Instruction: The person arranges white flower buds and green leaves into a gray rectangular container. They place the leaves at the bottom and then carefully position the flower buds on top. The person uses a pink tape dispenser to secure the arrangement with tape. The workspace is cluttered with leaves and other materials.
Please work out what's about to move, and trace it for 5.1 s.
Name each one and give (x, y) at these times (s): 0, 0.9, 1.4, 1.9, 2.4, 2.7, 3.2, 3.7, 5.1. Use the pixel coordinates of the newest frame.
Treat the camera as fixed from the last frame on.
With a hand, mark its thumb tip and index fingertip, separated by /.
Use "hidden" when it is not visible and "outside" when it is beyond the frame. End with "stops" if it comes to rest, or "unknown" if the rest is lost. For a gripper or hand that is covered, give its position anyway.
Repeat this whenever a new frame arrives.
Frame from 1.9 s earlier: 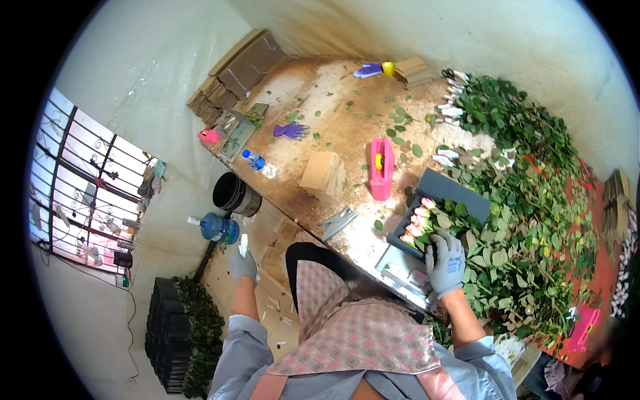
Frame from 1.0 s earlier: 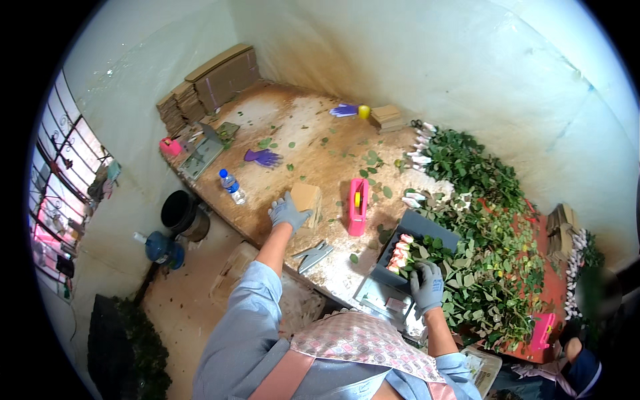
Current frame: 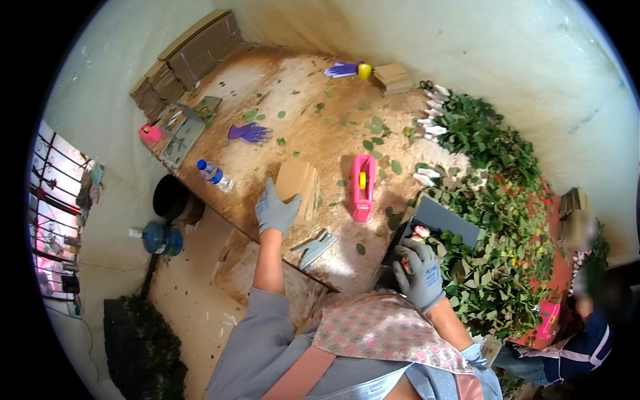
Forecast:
brown cardboard sheet: (291, 180) (426, 253) (424, 250) (416, 252) (426, 253) (424, 252) (428, 235) (428, 235) hidden
gray bouquet wrapper with clear film: (432, 234) (432, 234) (432, 234) (432, 234) (435, 254) (435, 249) (436, 245) (436, 244) (420, 256)
left hand: (296, 197)/(267, 179) (390, 241)/(394, 225) (412, 267)/(423, 245) (403, 263)/(412, 244) (407, 264)/(421, 245) (405, 259)/(421, 244) (404, 270)/(413, 261) (408, 283)/(418, 270) (352, 266)/(349, 256)
right hand: (399, 266)/(402, 249) (430, 254)/(429, 259) (428, 255)/(440, 253) (417, 255)/(427, 235) (415, 293)/(421, 274) (428, 284)/(434, 277) (433, 255)/(434, 254) (442, 221)/(447, 219) (414, 260)/(425, 265)

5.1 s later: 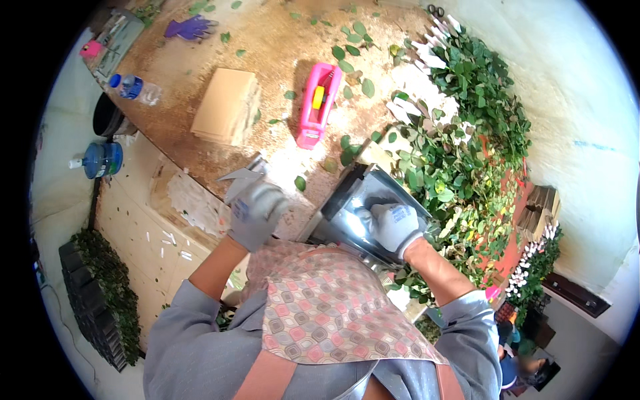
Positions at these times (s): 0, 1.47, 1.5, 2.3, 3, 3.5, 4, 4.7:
gray bouquet wrapper with clear film: (373, 213) (386, 216) (387, 217) (378, 214) (377, 210) (374, 208) (370, 211) (392, 223)
silver plier stapler: (246, 176) (315, 182) (315, 183) (346, 156) (356, 167) (337, 191) (315, 217) (300, 205)
left hand: (285, 209)/(282, 197) (304, 192)/(310, 183) (306, 193)/(311, 183) (338, 134)/(342, 129) (350, 148)/(355, 143) (345, 150)/(349, 143) (309, 200)/(312, 193) (295, 199)/(298, 191)
right hand: (365, 214)/(377, 221) (359, 206)/(364, 204) (362, 207)/(367, 204) (369, 230)/(383, 207) (370, 230)/(380, 213) (370, 228)/(380, 212) (373, 227)/(382, 211) (366, 226)/(380, 206)

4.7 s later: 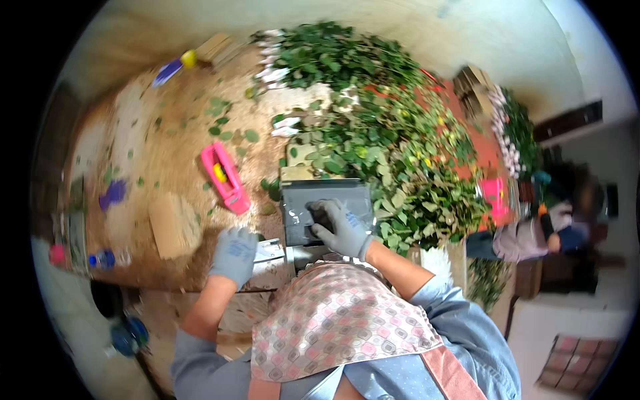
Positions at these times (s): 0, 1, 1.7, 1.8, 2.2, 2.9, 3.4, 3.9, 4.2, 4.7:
silver plier stapler: (266, 254) (391, 223) (384, 218) (377, 219) (374, 221) (380, 219) (350, 224) (217, 253) (208, 248) (218, 264)
left hand: (257, 252)/(255, 245) (322, 244)/(335, 217) stops
right hand: (315, 229)/(312, 207) (407, 244)/(395, 226) (403, 238)/(384, 223) (398, 237)/(381, 221) (386, 237)/(381, 220) (395, 231)/(385, 217) (356, 254)/(355, 214) (380, 225)/(376, 203) (342, 209)/(338, 188) (238, 182)/(249, 184)

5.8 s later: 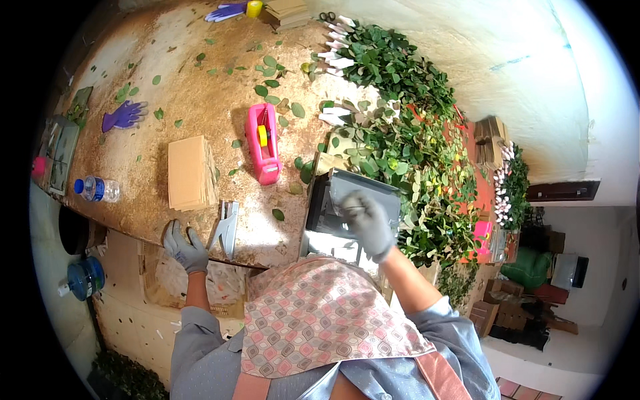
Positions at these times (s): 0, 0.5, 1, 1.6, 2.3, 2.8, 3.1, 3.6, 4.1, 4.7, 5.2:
gray bouquet wrapper with clear film: (355, 206) (356, 204) (351, 203) (355, 201) (357, 199) (354, 204) (354, 201) (347, 184) (345, 199) (361, 202) (361, 202)
silver plier stapler: (226, 228) (226, 228) (226, 228) (226, 228) (226, 228) (232, 213) (236, 270) (272, 364) (250, 381) (195, 383) (230, 342)
left hand: (190, 229)/(177, 220) (191, 223)/(178, 215) (198, 224)/(184, 216) (196, 223)/(183, 215) (197, 221)/(185, 214) (244, 226)/(224, 209) (230, 262)/(246, 251) (272, 357)/(269, 344) (252, 378)/(255, 373) (191, 378)/(192, 370) (243, 349)/(225, 331)
right hand: (344, 204)/(341, 209) (380, 227)/(388, 229) (371, 196)/(368, 187) (360, 205)/(359, 197) (359, 205)/(359, 195) (361, 208)/(360, 200) (360, 204)/(360, 196) (352, 179)/(354, 172) (358, 192)/(362, 180) (276, 324)/(273, 315) (286, 275)/(280, 261)

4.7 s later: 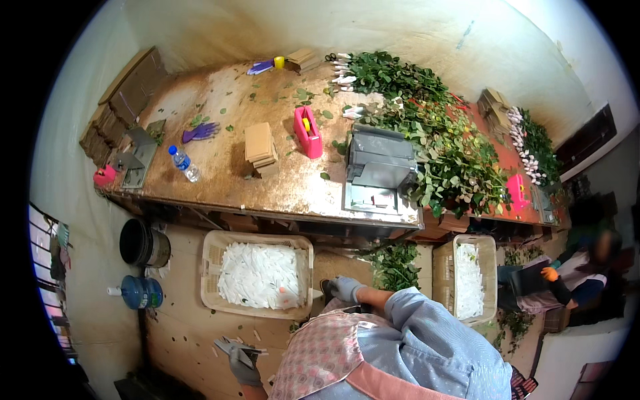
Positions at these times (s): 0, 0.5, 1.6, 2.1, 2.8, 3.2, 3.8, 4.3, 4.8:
silver plier stapler: (238, 352) (280, 281) (231, 322) (200, 309) (170, 262) (134, 237) (118, 177) stops
silver plier stapler: (119, 167) (119, 167) (119, 167) (119, 167) (119, 167) (119, 167) (111, 150) (95, 165) (97, 260)
left hand: (234, 350)/(239, 344) (294, 294)/(278, 281) (239, 341)/(218, 325) (177, 384)/(173, 379) (93, 264)/(91, 255) (114, 181)/(116, 170) (111, 155)/(114, 145) (91, 168)/(96, 157) (89, 262)/(98, 254)
right hand: (332, 293)/(330, 287) (334, 223)/(327, 206) (234, 323)/(230, 326) (198, 310)/(199, 313) (168, 275)/(174, 271) (133, 250)/(139, 239) (115, 187)/(126, 180) (117, 189)/(122, 185) (104, 273)/(103, 260)

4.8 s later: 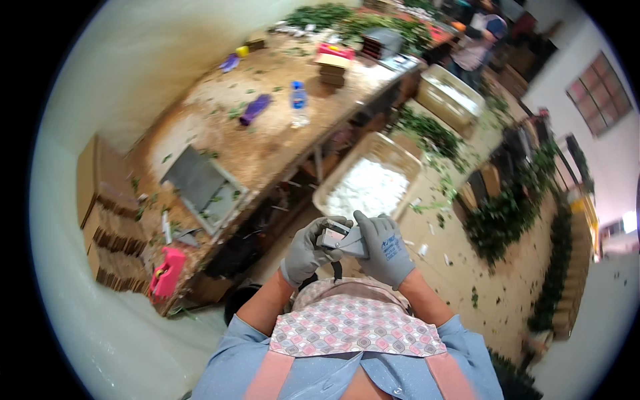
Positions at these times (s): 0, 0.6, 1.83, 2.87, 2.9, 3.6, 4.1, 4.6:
silver plier stapler: (343, 239) (471, 271) (496, 159) (478, 102) (476, 101) (434, 53) (398, 33) (396, 37)
left hand: (343, 254)/(343, 221) (454, 244)/(458, 237) (453, 151)/(454, 158) (422, 147)/(421, 152) (422, 144)/(420, 149) (422, 123)/(419, 129) (410, 70)/(404, 68) (394, 49)/(385, 41)
right hand: (355, 255)/(357, 214) (467, 300)/(445, 276) (499, 160)/(482, 163) (478, 108)/(469, 108) (476, 107)/(467, 108) (439, 59)/(434, 61) (407, 36)/(408, 38) (406, 37)/(402, 39)

